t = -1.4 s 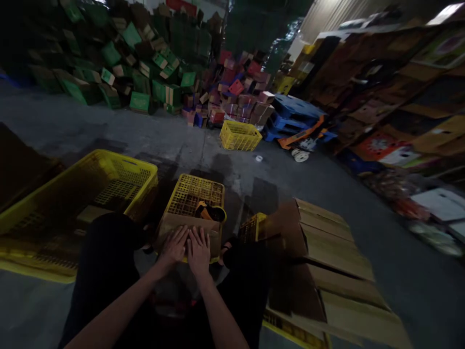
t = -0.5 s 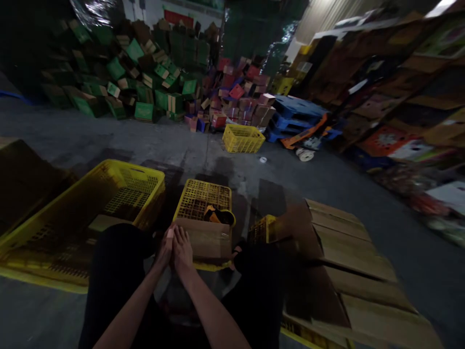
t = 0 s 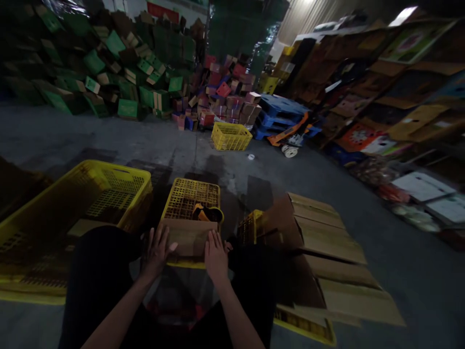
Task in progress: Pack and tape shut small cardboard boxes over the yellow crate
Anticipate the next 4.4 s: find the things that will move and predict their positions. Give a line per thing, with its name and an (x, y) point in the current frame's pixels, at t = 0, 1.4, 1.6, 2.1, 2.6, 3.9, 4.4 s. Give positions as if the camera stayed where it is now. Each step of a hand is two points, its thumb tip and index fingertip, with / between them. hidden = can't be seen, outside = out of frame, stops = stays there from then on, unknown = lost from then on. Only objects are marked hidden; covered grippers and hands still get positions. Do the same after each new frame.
left hand: (173, 243)/(168, 228) (181, 247)/(177, 231) (183, 254)/(188, 241) (180, 255)/(185, 244) (167, 247)/(165, 234) (174, 242)/(163, 227) (204, 256)/(201, 238)
right hand: (209, 242)/(209, 231) (203, 254)/(207, 241) (192, 254)/(193, 241) (196, 251)/(198, 239) (215, 248)/(214, 239) (216, 237)/(216, 233) (216, 237)/(214, 233)

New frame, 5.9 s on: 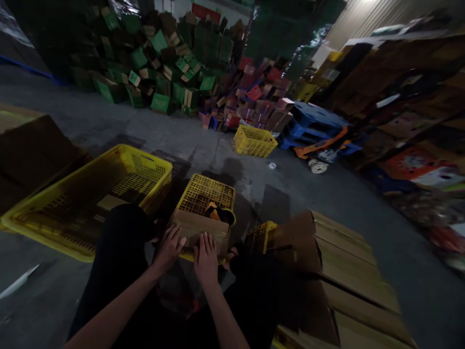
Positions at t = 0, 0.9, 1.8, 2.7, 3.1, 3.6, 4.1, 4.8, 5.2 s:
left hand: (183, 238)/(183, 228) (174, 234)/(174, 219) (190, 239)/(183, 224) (196, 251)/(198, 237) (196, 257)/(200, 240) (198, 261)/(202, 242) (184, 240)/(178, 223) (193, 249)/(195, 230) (192, 249)/(195, 230)
right hand: (197, 247)/(200, 234) (172, 233)/(173, 218) (222, 243)/(224, 233) (219, 245)/(223, 233) (219, 244)/(223, 233) (219, 243)/(223, 232) (219, 241)/(223, 231) (201, 247)/(206, 235) (207, 248)/(208, 238)

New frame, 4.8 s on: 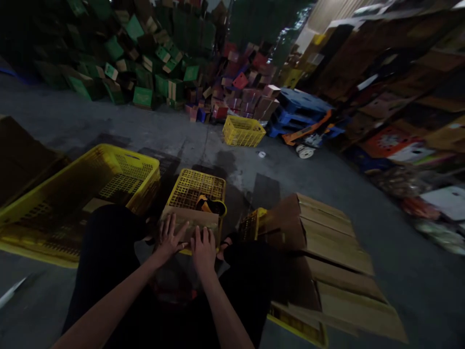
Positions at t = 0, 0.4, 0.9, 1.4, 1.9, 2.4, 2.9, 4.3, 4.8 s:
left hand: (185, 242)/(186, 224) (185, 242)/(186, 223) (186, 244)/(195, 227) (187, 249)/(194, 228) (172, 232)/(162, 217) (175, 223)/(166, 212) (177, 219)/(167, 206) (194, 237)/(195, 220) (184, 231)/(182, 215)
right hand: (193, 239)/(197, 227) (198, 239)/(199, 230) (197, 246)/(201, 233) (207, 250)/(211, 237) (220, 235)/(218, 232) (218, 219)/(214, 228) unknown

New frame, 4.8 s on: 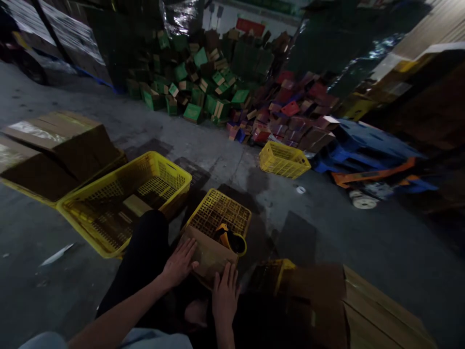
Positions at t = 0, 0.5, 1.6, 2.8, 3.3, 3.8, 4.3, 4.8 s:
small brown cardboard box: (207, 258) (209, 258) (208, 257) (206, 260) (212, 260) (213, 256) (216, 253) (207, 259)
left hand: (195, 261)/(198, 243) (191, 252)/(194, 235) (189, 250)/(195, 236) (193, 262)/(196, 245) (188, 255)/(194, 241) (194, 254)/(198, 241) (191, 249)/(196, 245) (186, 243)/(190, 233)
right hand: (217, 274)/(228, 263) (216, 274)/(228, 264) (212, 277)/(222, 264) (199, 275)/(211, 262) (216, 277)/(218, 264) (206, 264)/(209, 254) (197, 248)/(196, 235) (181, 256)/(182, 239)

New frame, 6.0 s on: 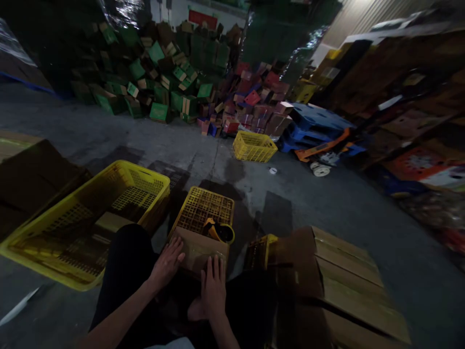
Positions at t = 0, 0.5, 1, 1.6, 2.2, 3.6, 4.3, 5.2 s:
left hand: (181, 255)/(184, 243) (178, 252)/(182, 239) (185, 261)/(187, 246) (181, 263)/(182, 247) (181, 253)/(182, 240) (183, 256)/(179, 238) (174, 244)/(171, 234) (222, 294)/(223, 255)
right hand: (203, 272)/(209, 257) (181, 256)/(180, 240) (197, 270)/(199, 257) (211, 276)/(217, 261) (199, 265)/(208, 252) (206, 274)/(212, 258) (218, 264)/(223, 253) (216, 274)/(219, 259)

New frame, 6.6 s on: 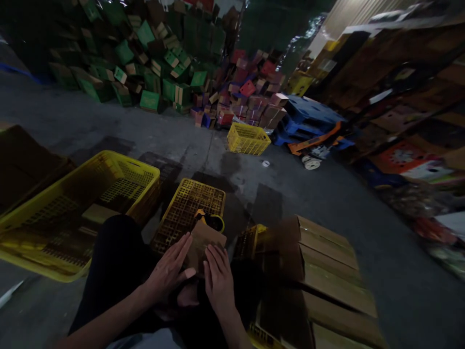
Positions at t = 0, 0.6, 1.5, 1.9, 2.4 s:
left hand: (194, 271)/(191, 239) (187, 256)/(188, 232) (183, 258)/(192, 233) (191, 282)/(193, 236) unknown
right hand: (207, 264)/(204, 248) (195, 253)/(189, 234) (195, 242)/(193, 239) (194, 243)/(193, 243) (200, 244)/(198, 245)

